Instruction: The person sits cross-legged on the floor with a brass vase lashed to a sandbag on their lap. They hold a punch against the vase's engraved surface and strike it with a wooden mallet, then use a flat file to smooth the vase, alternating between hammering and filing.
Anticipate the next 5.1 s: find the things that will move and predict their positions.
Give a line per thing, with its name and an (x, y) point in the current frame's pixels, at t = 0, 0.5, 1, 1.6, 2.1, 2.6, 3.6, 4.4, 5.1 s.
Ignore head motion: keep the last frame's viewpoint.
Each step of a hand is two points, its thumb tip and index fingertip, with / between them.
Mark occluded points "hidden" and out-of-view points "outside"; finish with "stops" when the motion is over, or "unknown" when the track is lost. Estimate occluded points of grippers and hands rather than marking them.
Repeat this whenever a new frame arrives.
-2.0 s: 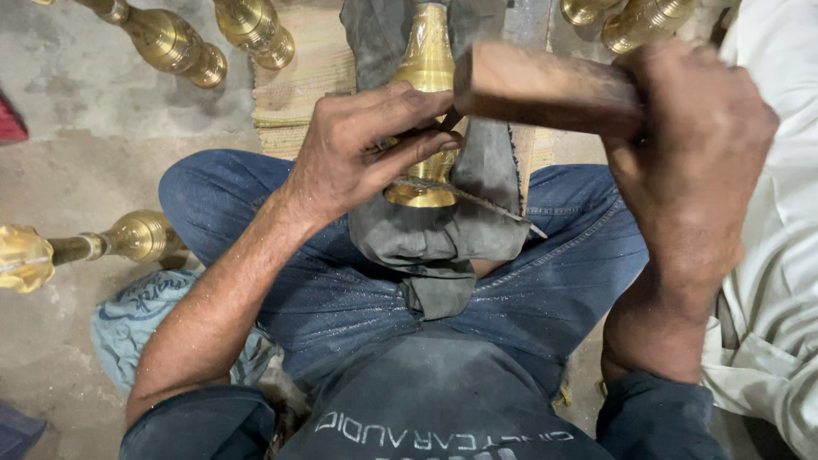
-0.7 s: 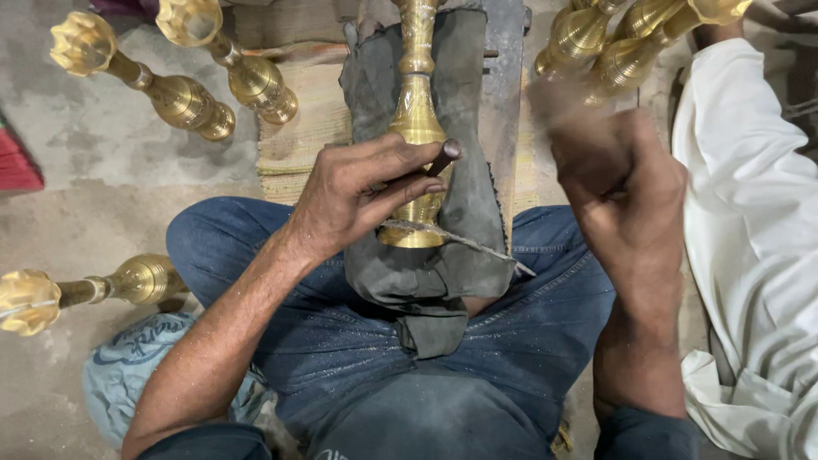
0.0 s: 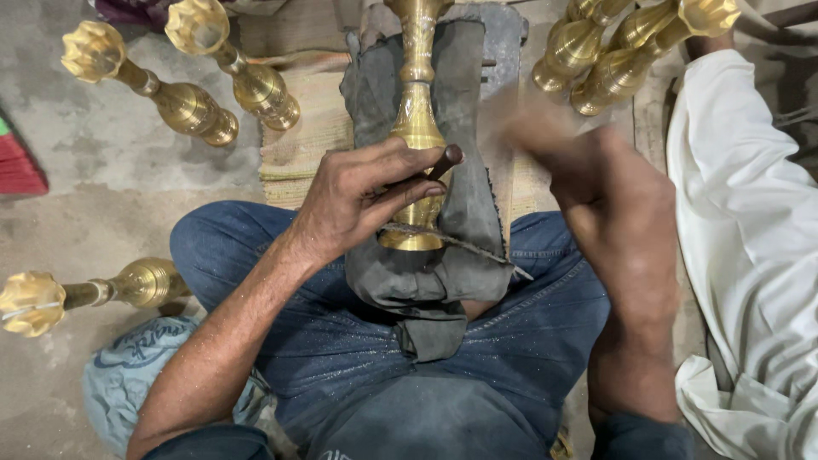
wooden block mallet: (547, 138) (537, 129) (414, 129) (423, 152) (429, 163) stops
dark metal punch: (444, 165) (364, 145) (319, 180) (326, 150) (328, 150) (331, 150) stops
left hand: (431, 194)/(444, 153) (388, 169)/(385, 145) (339, 190)/(333, 165) (340, 155)/(331, 138) (343, 157)/(332, 142) (345, 158)/(336, 141) stops
right hand: (569, 186)/(577, 162) (514, 171)/(547, 144) (406, 190)/(449, 118) (413, 214)/(443, 130) (423, 235)/(440, 132) (423, 220)/(441, 130) (423, 207)/(442, 128) stops

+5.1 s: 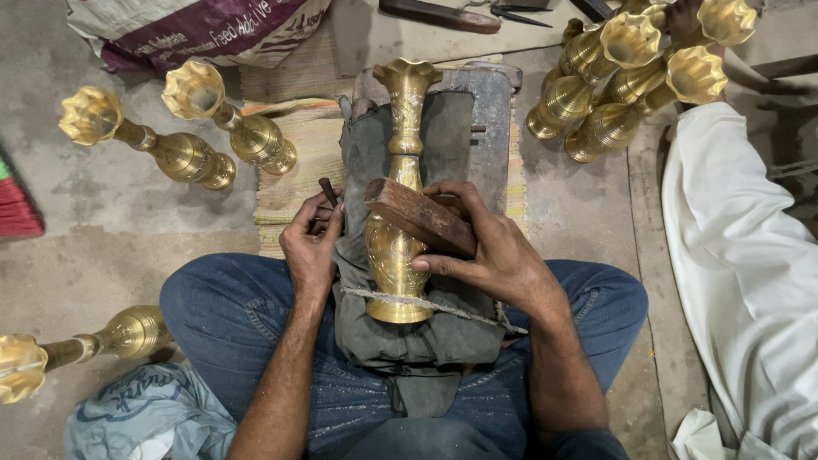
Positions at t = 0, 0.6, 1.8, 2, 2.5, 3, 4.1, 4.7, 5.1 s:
wooden block mallet: (423, 217) (423, 217) (499, 190) (503, 195) (512, 204) (505, 206) (502, 209) (499, 212) (505, 199)
dark metal punch: (331, 197) (332, 197) (423, 222) (433, 221) stops
left hand: (342, 209)/(335, 189) (342, 208)/(336, 189) (422, 252)/(424, 215) (420, 254)/(425, 215) (426, 257)/(429, 215) (427, 255)/(431, 212) (427, 256)/(435, 211) (426, 256)/(433, 212) (419, 253)/(424, 212)
right hand: (414, 268)/(433, 187) (414, 269)/(432, 188) (507, 225)/(525, 192) (519, 218)/(535, 185) (546, 223)/(560, 209) (534, 213)/(556, 207) (538, 235)/(551, 210) (531, 239)/(548, 216) (505, 225)/(533, 201)

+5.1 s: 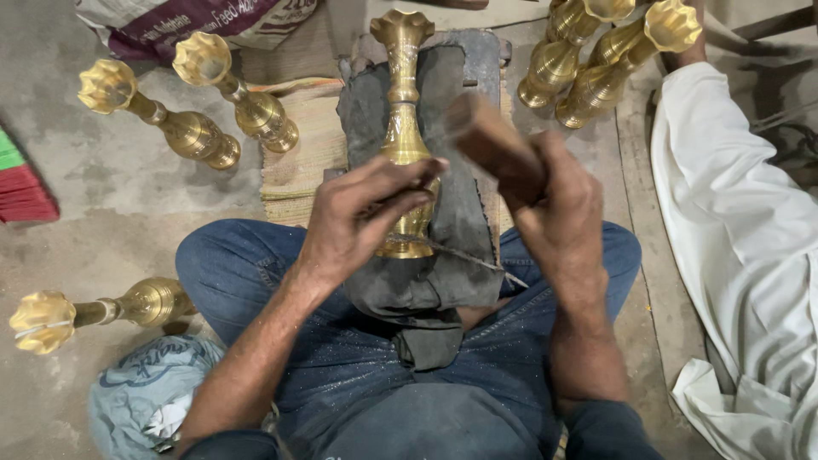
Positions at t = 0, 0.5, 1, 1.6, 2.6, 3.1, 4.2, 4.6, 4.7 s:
wooden block mallet: (498, 148) (403, 169) (414, 181) (422, 182) (423, 181) (430, 157) (426, 172) (416, 170) (416, 172)
dark metal punch: (428, 175) (295, 153) (331, 154) (330, 155) (327, 155) (312, 166) (374, 204) (378, 215) (379, 215)
left hand: (420, 202)/(423, 161) (312, 154)/(298, 133) (346, 158)/(341, 143) (346, 162)/(342, 145) (342, 163)/(338, 148) (328, 171)/(312, 152) (389, 214)/(382, 203) (399, 224)/(381, 198) (397, 225)/(373, 194)
right hand: (500, 176)/(525, 148) (394, 223)/(426, 142) (401, 235)/(423, 149) (414, 250)/(423, 148) (415, 242)/(425, 150) (415, 214)/(431, 137) (438, 224)/(438, 148) (413, 213)/(431, 153) (413, 214)/(432, 156)

